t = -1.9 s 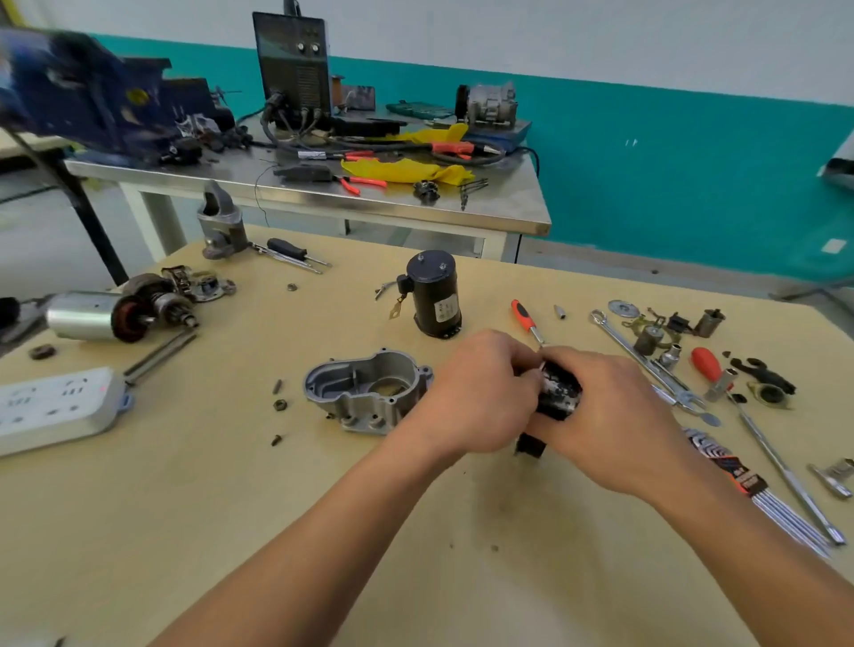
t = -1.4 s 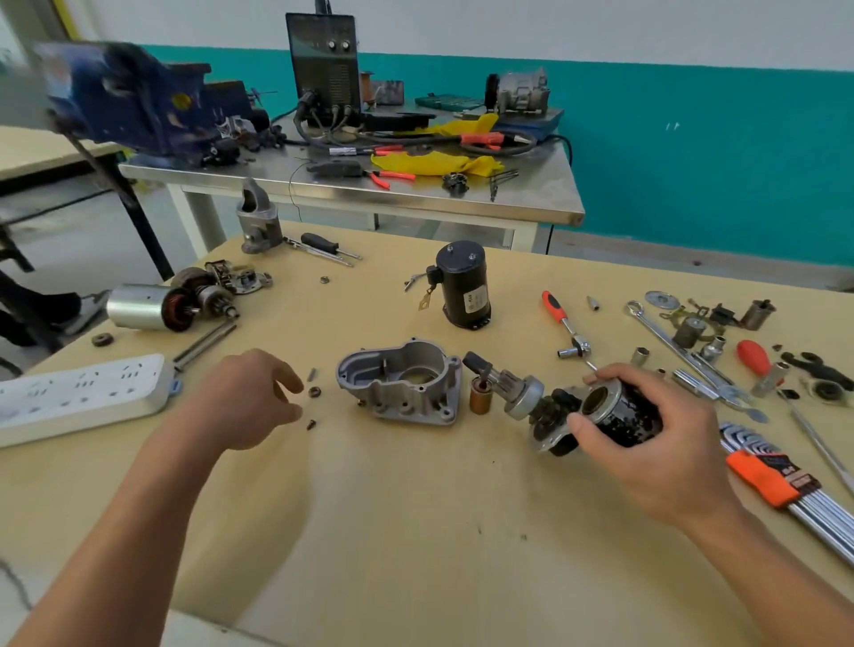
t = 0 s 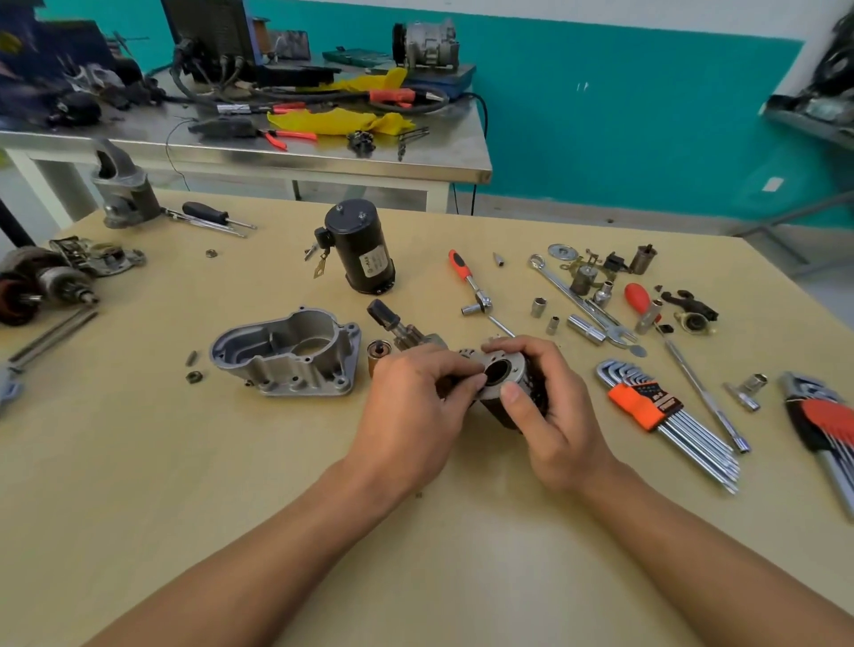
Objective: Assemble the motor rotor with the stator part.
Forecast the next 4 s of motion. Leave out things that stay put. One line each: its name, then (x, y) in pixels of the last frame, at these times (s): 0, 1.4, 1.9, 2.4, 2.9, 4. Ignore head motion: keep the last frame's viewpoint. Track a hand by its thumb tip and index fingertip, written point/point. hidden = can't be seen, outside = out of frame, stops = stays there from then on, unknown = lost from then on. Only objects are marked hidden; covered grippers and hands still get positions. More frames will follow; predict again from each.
worn black solenoid cylinder: (518, 391) (515, 379) (516, 379) (515, 382) (514, 377) (515, 373)
pinion shaft assembly with metal plate: (434, 351) (426, 343) (433, 339) (437, 340) (433, 341) (469, 362)
left hand: (478, 374)/(486, 366) (473, 374)/(483, 371) (476, 376)/(488, 370) (475, 373)/(495, 364) (470, 377)/(485, 366) (459, 382)/(478, 361)
right hand: (505, 377)/(497, 343) (476, 368)/(493, 339) (479, 361)/(488, 337) (483, 355)/(488, 340) (461, 375)/(489, 338) (464, 414)/(493, 318)

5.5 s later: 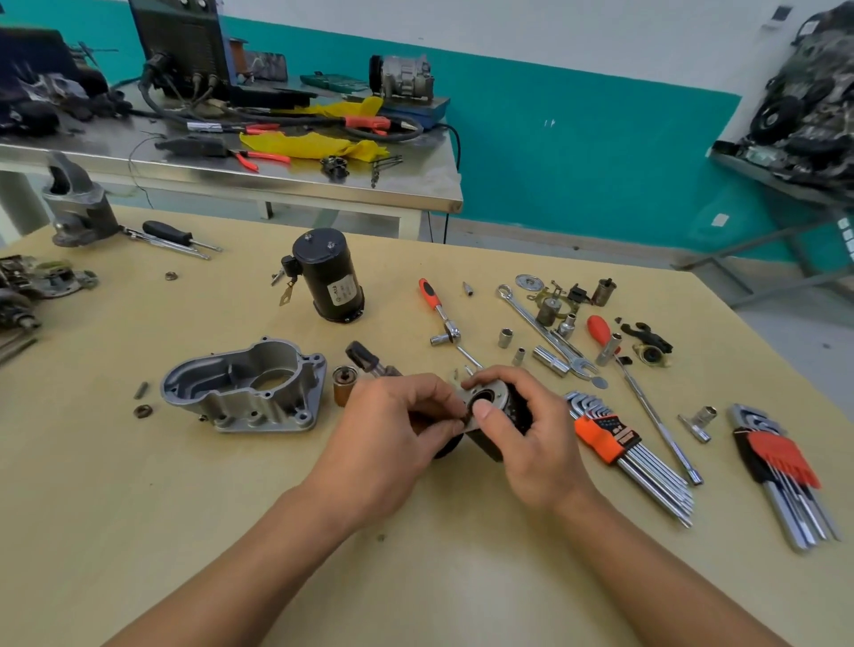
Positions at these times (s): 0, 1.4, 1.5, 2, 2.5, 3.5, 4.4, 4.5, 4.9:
worn black solenoid cylinder: (502, 416) (483, 422) (480, 425) (490, 410) (492, 404) (474, 429) stops
pinion shaft assembly with metal plate: (443, 430) (436, 429) (435, 429) (433, 430) (434, 429) (433, 438) (434, 446) stops
left hand: (460, 423)/(469, 419) (450, 409)/(464, 403) (448, 410)/(463, 404) (447, 406)/(459, 405) (448, 407)/(465, 395) (449, 413)/(464, 406) (446, 411)/(463, 399) (444, 412)/(460, 395) (447, 413)/(459, 402)
right hand: (478, 402)/(470, 382) (492, 361)/(461, 380) (488, 364)/(461, 383) (471, 373)/(465, 367) (467, 378)/(464, 373) (481, 377)/(460, 384) (478, 371)/(459, 389) stops

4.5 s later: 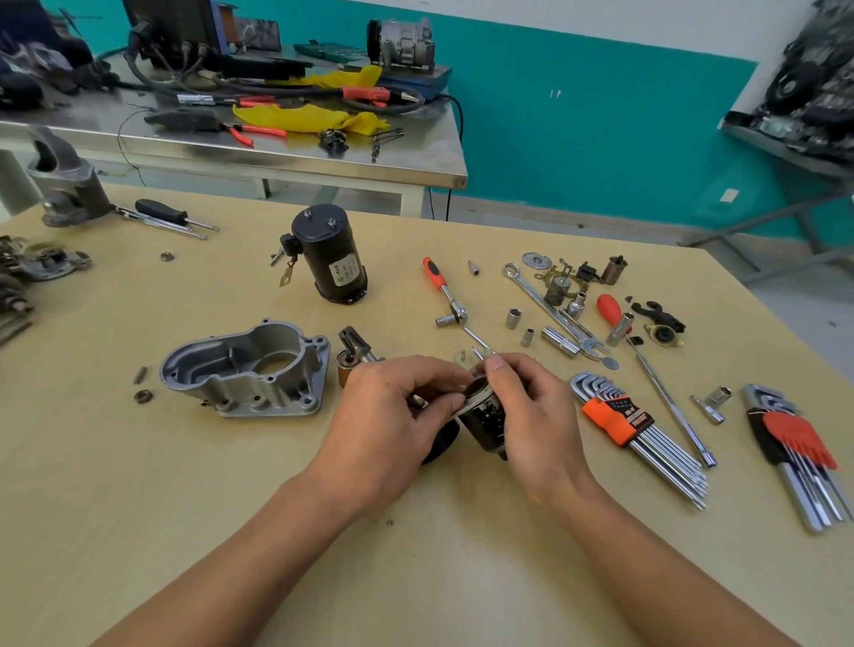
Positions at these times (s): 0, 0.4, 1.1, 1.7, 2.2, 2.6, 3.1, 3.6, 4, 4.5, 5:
pinion shaft assembly with metal plate: (442, 432) (439, 433) (440, 434) (437, 438) (446, 432) (443, 433) (447, 433) (445, 433) (435, 442) (434, 445) (422, 450)
left hand: (453, 395)/(470, 378) (457, 397)/(469, 385) (455, 397)/(469, 387) (461, 393)/(471, 389) (462, 396)/(471, 385) (462, 397)/(465, 387) (458, 398)/(472, 399) (451, 394)/(459, 410) (456, 389)/(448, 417) (448, 404)/(464, 404) (440, 417)/(466, 400)
right hand: (486, 352)/(468, 371) (483, 356)/(466, 371) (487, 350)/(467, 375) (488, 358)/(467, 373) (489, 363)/(467, 379) (489, 366)/(461, 373) (490, 365)/(463, 375) (476, 368)/(458, 377) (471, 369)/(454, 375) stops

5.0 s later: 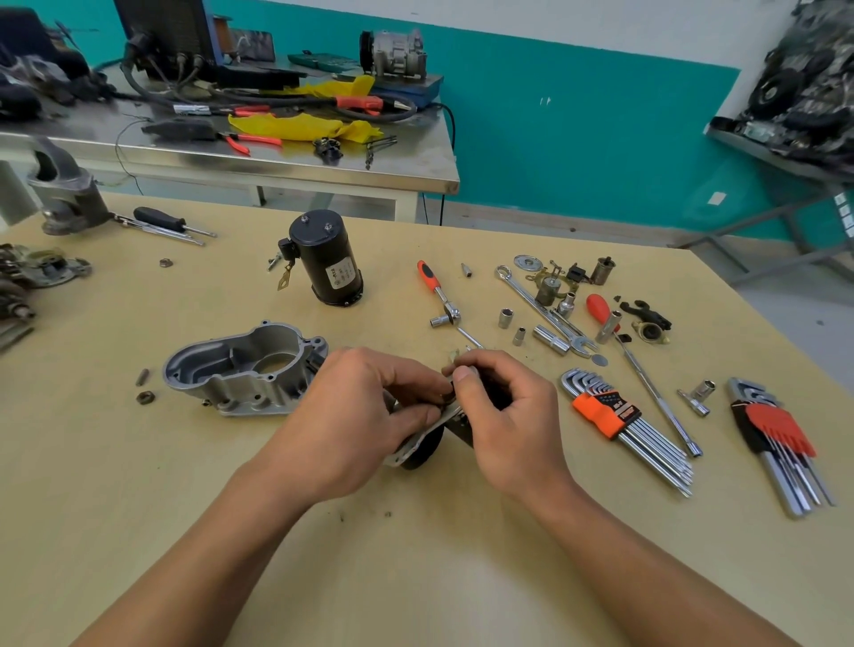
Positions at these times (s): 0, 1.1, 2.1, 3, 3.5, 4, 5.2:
left hand: (435, 410)/(459, 393) (429, 413)/(441, 410) (445, 399)/(442, 402) (432, 412)/(450, 405) (432, 409)/(450, 403) (432, 407)/(448, 395) (418, 399)/(431, 392)
right hand: (459, 367)/(447, 368) (457, 367)/(444, 370) (456, 364)/(445, 369) (457, 366)/(443, 371) (454, 367)/(441, 370) (454, 358)/(437, 374) (474, 338)/(443, 373)

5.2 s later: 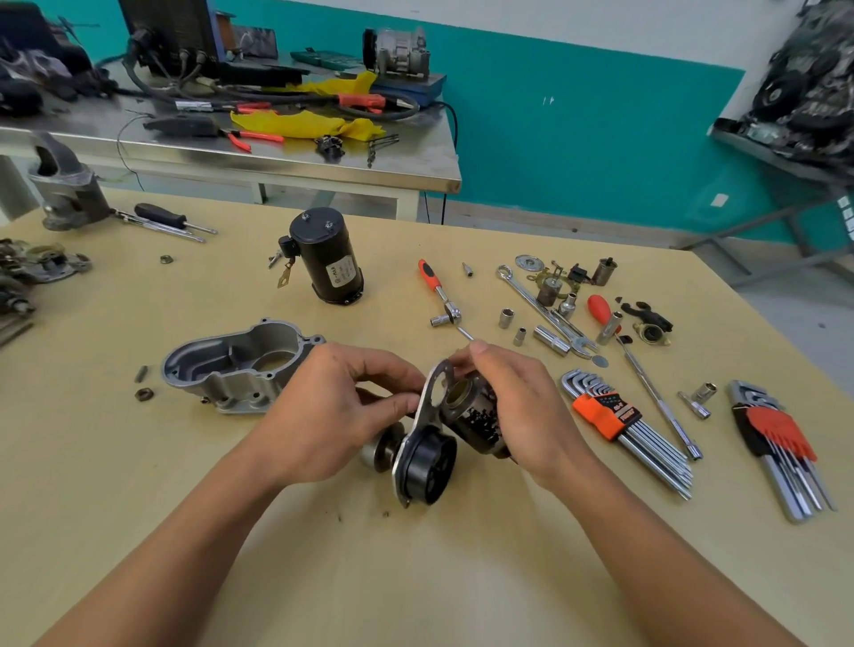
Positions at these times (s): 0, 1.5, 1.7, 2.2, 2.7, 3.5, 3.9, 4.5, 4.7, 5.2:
worn black solenoid cylinder: (478, 412) (476, 417) (491, 444) (489, 456) (486, 457) (484, 451) (483, 448) (477, 459) stops
left hand: (417, 399)/(431, 392) (430, 421)/(452, 398) (439, 438)/(461, 402) (437, 458)/(448, 450) (436, 461)/(446, 456) (431, 454)/(441, 449) (429, 452)/(441, 448) (431, 449)/(438, 443) (430, 448)/(438, 439) (431, 449)/(442, 448)
right hand: (474, 338)/(443, 373) (440, 439)/(455, 396) (445, 467)/(472, 408) (447, 473)/(476, 418) (436, 481)/(472, 420) (438, 471)/(468, 415) (445, 471)/(468, 418) (452, 448)/(460, 412) (459, 445)/(462, 415) (447, 448)/(464, 421)

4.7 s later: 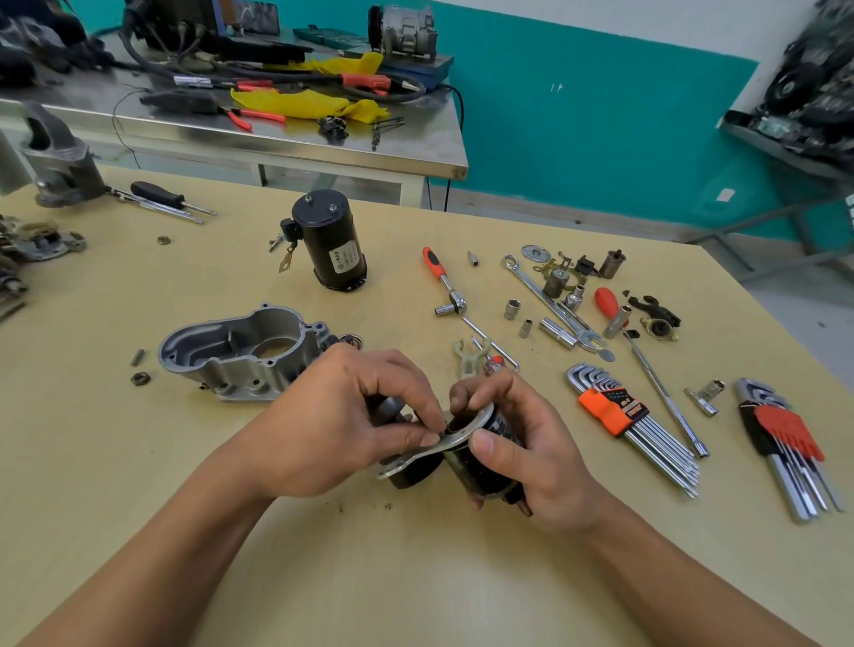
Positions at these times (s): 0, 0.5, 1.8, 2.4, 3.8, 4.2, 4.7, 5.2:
worn black solenoid cylinder: (484, 456) (485, 459) (484, 440) (495, 427) (485, 411) (482, 409) (499, 428) (499, 412)
pinion shaft assembly with metal plate: (407, 455) (409, 458) (411, 457) (417, 457) (428, 474) (430, 479) (442, 486) (451, 482)
left hand: (436, 441)/(446, 433) (437, 443)/(450, 442) (435, 448)/(446, 436) (439, 424)/(471, 404) (432, 409)/(468, 390) (435, 410)/(477, 391) (450, 417)/(492, 396) (447, 411)/(485, 388)
right hand: (469, 440)/(470, 408) (455, 443)/(472, 415) (437, 465)/(470, 392) (465, 463)/(475, 403) (469, 404)/(448, 381) (444, 425)/(431, 404) (466, 397)/(450, 403) (484, 402)/(473, 403)

